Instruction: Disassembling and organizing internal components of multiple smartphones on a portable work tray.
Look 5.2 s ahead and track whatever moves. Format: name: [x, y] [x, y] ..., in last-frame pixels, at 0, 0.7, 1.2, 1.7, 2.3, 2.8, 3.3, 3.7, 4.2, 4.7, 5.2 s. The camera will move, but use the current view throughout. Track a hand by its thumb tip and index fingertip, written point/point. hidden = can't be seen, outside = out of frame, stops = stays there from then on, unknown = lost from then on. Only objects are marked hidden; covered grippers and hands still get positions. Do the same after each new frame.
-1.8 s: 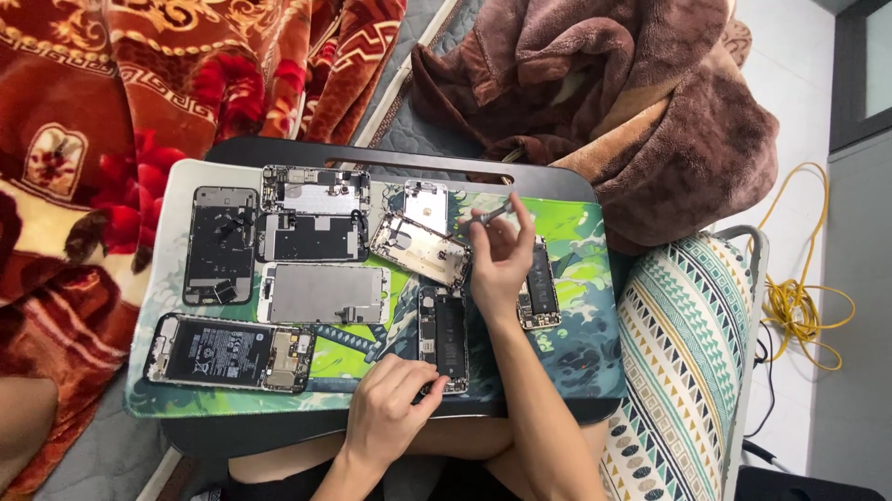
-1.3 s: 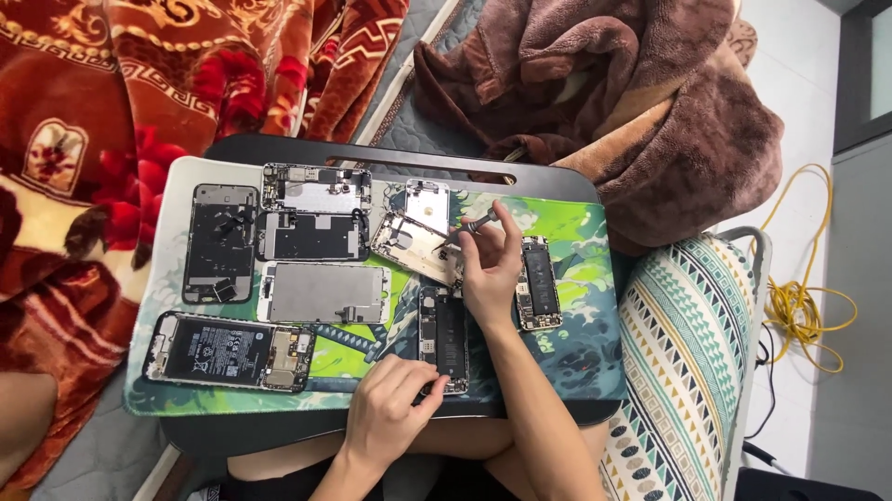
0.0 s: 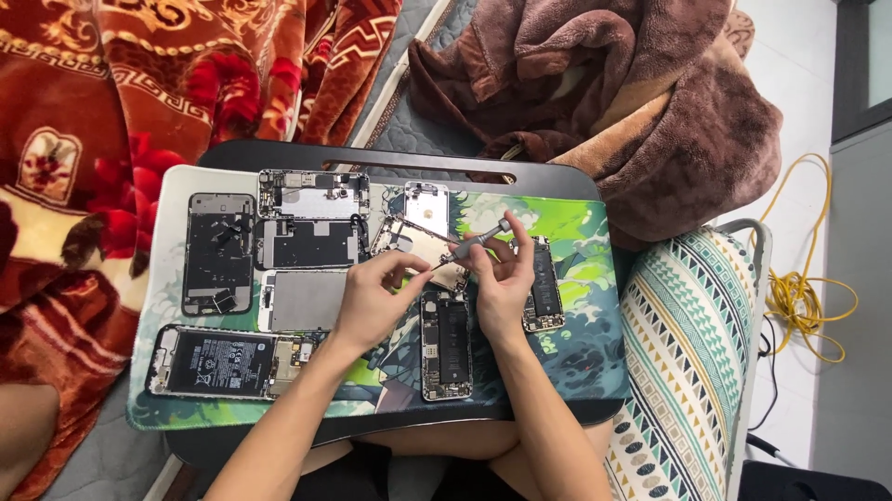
gray precision screwdriver: [467, 248] [475, 252] [476, 253] [477, 253] [474, 259] [474, 256] [478, 275] [472, 296] [469, 292] [466, 290] [458, 295]
left hand: [425, 279]/[427, 270] [427, 270]/[423, 261] [430, 270]/[425, 264] [431, 271]/[425, 265] [432, 273]/[424, 267] [420, 267]/[421, 265] [421, 291]/[431, 284] [417, 300]/[421, 291] stops
right hand: [475, 249]/[510, 213] [485, 257]/[523, 227] [486, 258]/[524, 228] [485, 259]/[526, 230] [479, 266]/[524, 236] [485, 264]/[529, 233] [482, 283]/[528, 253] [475, 305]/[505, 276] [470, 301]/[495, 272] [467, 300]/[490, 271] [461, 303]/[470, 279]

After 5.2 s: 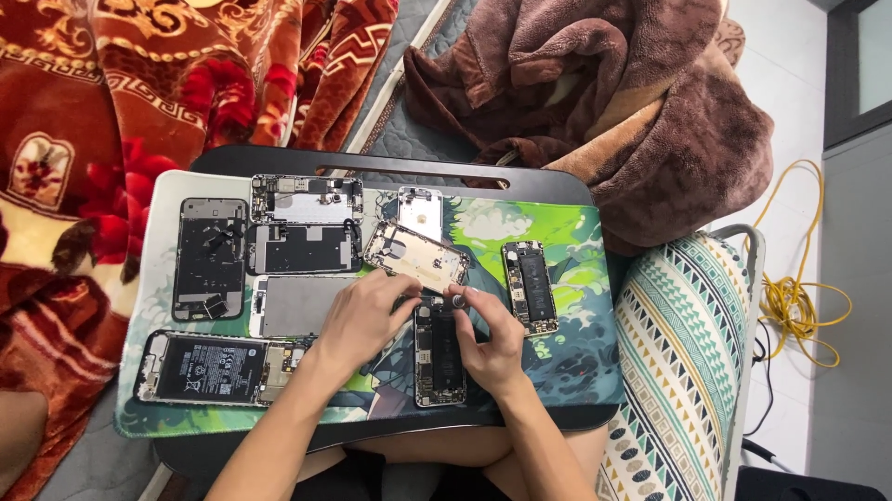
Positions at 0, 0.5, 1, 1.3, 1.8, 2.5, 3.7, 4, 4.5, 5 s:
gray precision screwdriver: [452, 301] [450, 303] [449, 305] [449, 305] [448, 304] [448, 303] [463, 236] [459, 248] [452, 253] [448, 266]
right hand: [455, 308]/[464, 284] [458, 311]/[460, 286] [454, 314]/[457, 287] [453, 319]/[454, 290] [458, 322]/[456, 290] [455, 311]/[454, 289] [457, 248]/[501, 212] [454, 261]/[495, 223] [449, 267]/[484, 227] [448, 277]/[486, 236]

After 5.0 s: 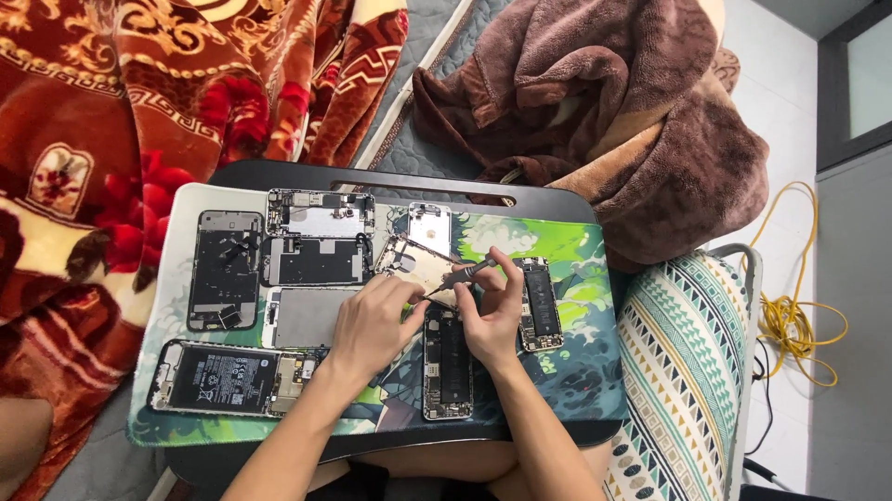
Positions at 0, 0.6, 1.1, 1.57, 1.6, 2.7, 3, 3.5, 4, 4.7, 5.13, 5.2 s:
gray precision screwdriver: [459, 277] [459, 279] [470, 273] [480, 277] [480, 278] [484, 281] [486, 282] [492, 278] [504, 315] [495, 313] stops
left hand: [424, 302]/[420, 296] [424, 302]/[421, 300] [428, 298]/[428, 294] [428, 292]/[435, 290] [428, 292]/[435, 291] [434, 295]/[439, 292] [435, 296]/[441, 291] [435, 303]/[436, 289] [434, 328]/[436, 323] [433, 328]/[427, 313] stops
right hand: [458, 288]/[496, 249] [457, 290]/[496, 250] [472, 284]/[516, 246] [483, 286]/[528, 253] [483, 286]/[527, 253] [481, 293]/[533, 263] [481, 294]/[535, 266] [490, 291]/[546, 265] [502, 325]/[549, 302] [493, 322]/[525, 295] [489, 320]/[517, 294] [488, 320]/[516, 293]

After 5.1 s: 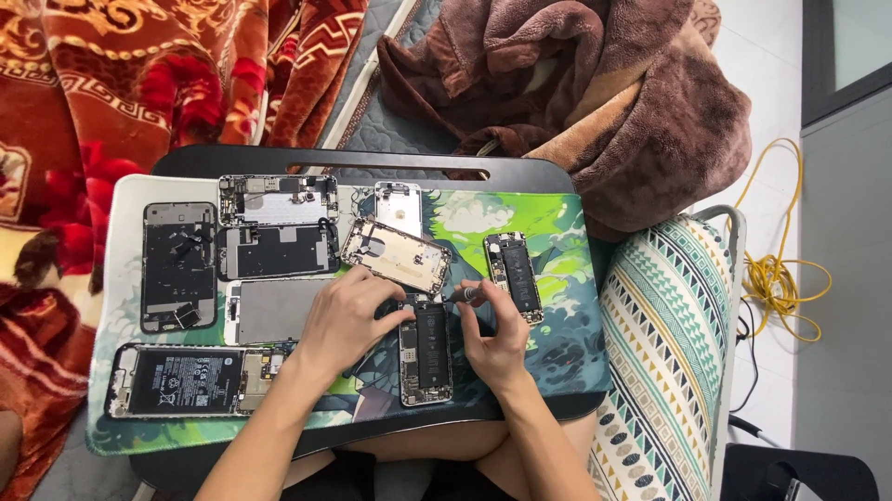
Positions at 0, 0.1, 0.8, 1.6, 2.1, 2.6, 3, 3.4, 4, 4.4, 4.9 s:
left hand: [405, 315]/[397, 300] [405, 315]/[397, 300] [405, 315]/[396, 299] [403, 314]/[395, 299] [402, 314]/[394, 299] [404, 316]/[395, 301] [404, 316]/[395, 300] [419, 325]/[415, 310] [422, 322]/[421, 319] stops
right hand: [460, 303]/[486, 275] [460, 304]/[485, 275] [456, 302]/[463, 282] [453, 304]/[462, 282] [450, 300]/[457, 279] [456, 304]/[477, 279] [461, 305]/[488, 277] [467, 301]/[505, 261] [468, 303]/[507, 261] [466, 304]/[504, 263] [462, 309]/[502, 269]

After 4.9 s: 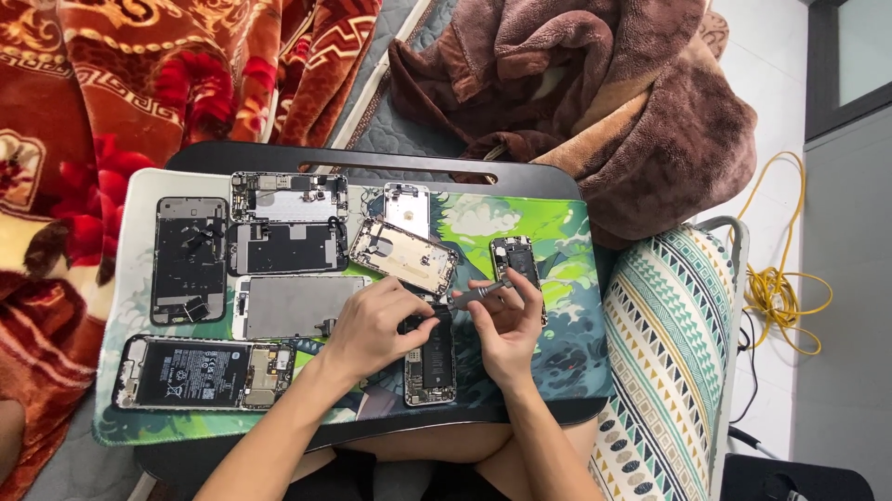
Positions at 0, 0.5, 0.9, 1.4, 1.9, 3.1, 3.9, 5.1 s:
gray precision screwdriver: [470, 296] [470, 295] [471, 295] [472, 295] [474, 296] [447, 317] [441, 315] [433, 317]
left hand: [429, 319]/[427, 315] [427, 318]/[427, 314] [425, 317]/[425, 315] [426, 316]/[424, 316] [425, 322]/[425, 306] [407, 305]/[406, 298] stops
right hand: [469, 308]/[510, 269] [471, 305]/[512, 268] [470, 307]/[513, 270] [469, 309]/[515, 274] [471, 307]/[517, 273] [447, 325]/[477, 299] [439, 323]/[465, 298] [429, 324]/[436, 307]

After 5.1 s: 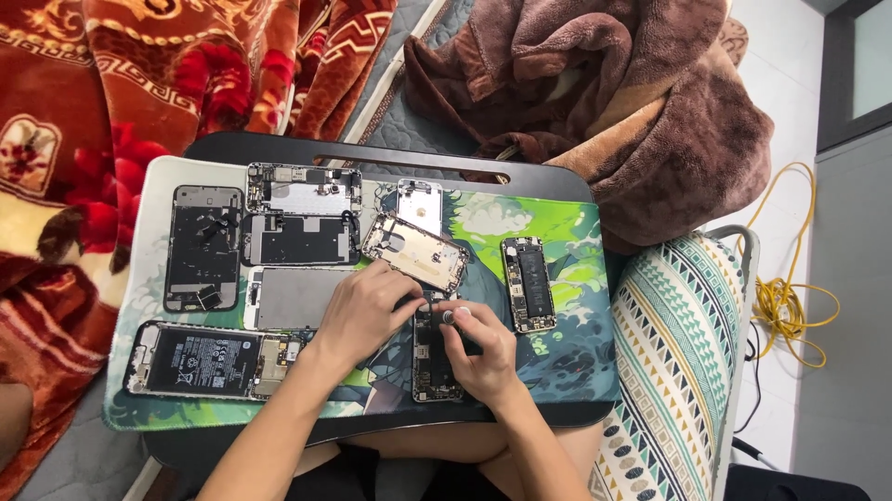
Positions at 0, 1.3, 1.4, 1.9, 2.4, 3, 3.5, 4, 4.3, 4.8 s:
gray precision screwdriver: [445, 317] [482, 344] [480, 358] [475, 374] [476, 368] stops
right hand: [439, 324]/[449, 308] [483, 356]/[516, 325] [480, 371]/[513, 339] [479, 387]/[507, 353] [478, 383]/[512, 347] [482, 377]/[510, 335] stops

